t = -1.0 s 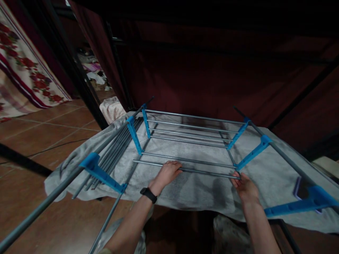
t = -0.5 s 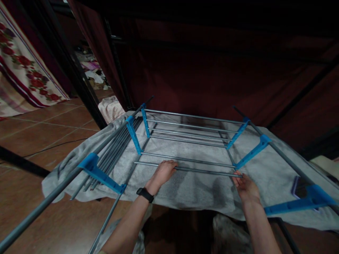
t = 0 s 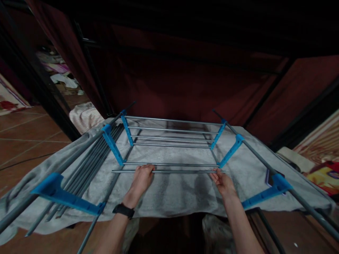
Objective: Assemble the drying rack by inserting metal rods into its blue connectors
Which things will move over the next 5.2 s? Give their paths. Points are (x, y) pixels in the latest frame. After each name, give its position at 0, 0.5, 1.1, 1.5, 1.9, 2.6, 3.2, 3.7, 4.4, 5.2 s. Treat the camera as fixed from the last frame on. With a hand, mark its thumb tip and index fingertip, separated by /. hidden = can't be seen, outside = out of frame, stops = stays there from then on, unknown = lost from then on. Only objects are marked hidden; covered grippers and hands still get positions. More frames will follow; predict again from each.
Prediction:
gray metal rod: (169, 171) (170, 168) (168, 171) (176, 173) (179, 176) (178, 176) (175, 172) (170, 164) (158, 158) (148, 147)
left hand: (151, 173)/(155, 173) (127, 169)/(125, 164) (127, 168)/(118, 166) (132, 170)/(130, 168) (134, 173)/(131, 171) (134, 171)/(132, 169) (137, 161)/(135, 162) (150, 160)/(145, 156) (159, 159)/(155, 156) (163, 160)/(161, 152)
right hand: (216, 170)/(218, 170) (221, 171)/(228, 168) (222, 174)/(226, 171) (225, 177)/(229, 175) (226, 179)/(232, 177) (225, 180)/(231, 177) unknown

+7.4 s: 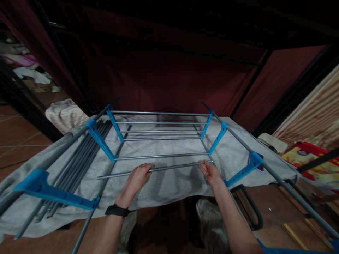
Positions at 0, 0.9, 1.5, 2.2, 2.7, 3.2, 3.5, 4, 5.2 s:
gray metal rod: (158, 169) (169, 172) (172, 171) (171, 171) (171, 171) (168, 170) (162, 169) stops
left hand: (149, 174)/(154, 171) (155, 176)/(159, 175) (162, 175)/(163, 171) (157, 175)/(160, 175) (149, 176)/(155, 175) (132, 176)/(139, 175) (123, 174)/(124, 173) (115, 173)/(107, 173) (120, 172)/(120, 172)
right hand: (205, 162)/(207, 162) (210, 168)/(211, 164) (212, 168)/(212, 163) (211, 167)/(213, 164) (212, 169)/(217, 163) (212, 165)/(217, 161) (212, 163)/(215, 162) (214, 164)/(217, 162) (210, 163)/(212, 163)

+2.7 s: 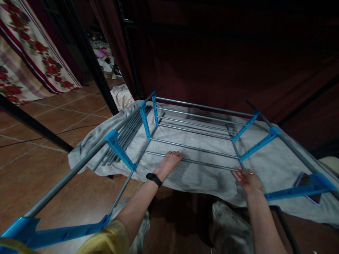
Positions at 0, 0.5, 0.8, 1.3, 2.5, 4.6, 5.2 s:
gray metal rod: (195, 162) (193, 160) (188, 157) (189, 157) (188, 157) (191, 150) (189, 145)
left hand: (176, 160)/(181, 161) (163, 155)/(167, 156) (156, 151)/(156, 151) (150, 148)/(145, 146) (154, 149)/(154, 148) (175, 141)/(170, 138) (181, 140)/(177, 135)
right hand: (241, 174)/(248, 170) (242, 170)/(249, 168) (243, 169)/(247, 168) (244, 169)/(249, 169) (240, 168)/(243, 169) (239, 172)/(242, 170) (232, 169)/(233, 169)

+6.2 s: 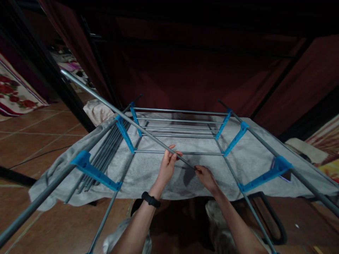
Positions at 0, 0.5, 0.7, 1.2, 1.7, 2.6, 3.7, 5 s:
gray metal rod: (156, 140) (151, 131) (155, 124) (199, 125) (184, 152) (182, 165) (186, 169) (186, 170)
left hand: (177, 154)/(175, 147) (170, 151)/(167, 142) (166, 151)/(165, 141) (165, 156)/(167, 149) (160, 161)/(166, 157) (160, 168)/(169, 165) (170, 170)/(172, 171) (174, 172)/(176, 172)
right hand: (196, 171)/(192, 169) (197, 168)/(194, 166) (199, 166)/(196, 164) (205, 164)/(203, 161) (210, 160)/(209, 160) (218, 166)/(219, 164) (224, 168)/(226, 166) (225, 171)/(225, 166)

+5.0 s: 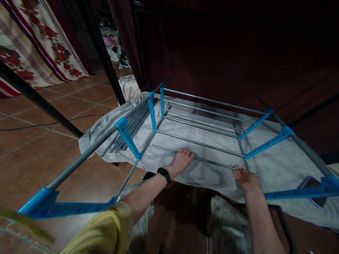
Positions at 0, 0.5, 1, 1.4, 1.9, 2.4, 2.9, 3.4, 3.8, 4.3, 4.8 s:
gray metal rod: (200, 159) (200, 159) (193, 154) (198, 156) (197, 156) (197, 156) (196, 154) (194, 152) (193, 152) (193, 150) (200, 145)
left hand: (189, 158)/(191, 158) (188, 157)/(190, 157) (184, 155)/(187, 153) (185, 154)/(187, 153) (182, 152)/(186, 153) (181, 152)/(185, 154) (181, 151)/(185, 152) (180, 149)/(185, 150) (180, 149)/(185, 150) (185, 149)/(187, 149) (187, 143)/(189, 143)
right hand: (241, 172)/(242, 167) (240, 171)/(242, 167) (241, 170)/(245, 168) (245, 170)/(254, 169) (244, 173)/(251, 170) (244, 172)/(251, 169) (245, 169)/(252, 166) (244, 168)/(250, 166) (242, 168)/(248, 166) (243, 166)/(248, 165) (244, 154)/(247, 153)

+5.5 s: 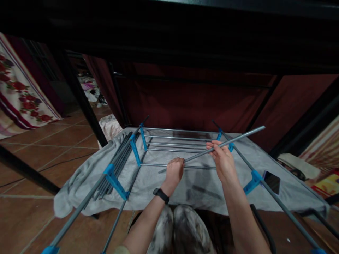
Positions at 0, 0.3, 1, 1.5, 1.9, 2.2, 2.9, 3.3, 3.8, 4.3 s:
gray metal rod: (201, 154) (203, 141) (174, 153) (179, 176) (182, 179) (181, 179) (184, 180) (183, 178) stops
left hand: (183, 164)/(183, 165) (187, 157)/(188, 156) (189, 160)/(186, 160) (168, 170)/(167, 172) (170, 173)/(169, 176) (165, 174)/(165, 176) (155, 174)/(153, 177) stops
right hand: (214, 144)/(214, 142) (196, 146)/(195, 142) (207, 183)/(203, 177) (220, 189)/(220, 185) (224, 185)/(229, 182) (220, 184)/(226, 185) (223, 182)/(227, 184) (221, 180)/(226, 182) (220, 176)/(224, 177) (219, 178)/(223, 180)

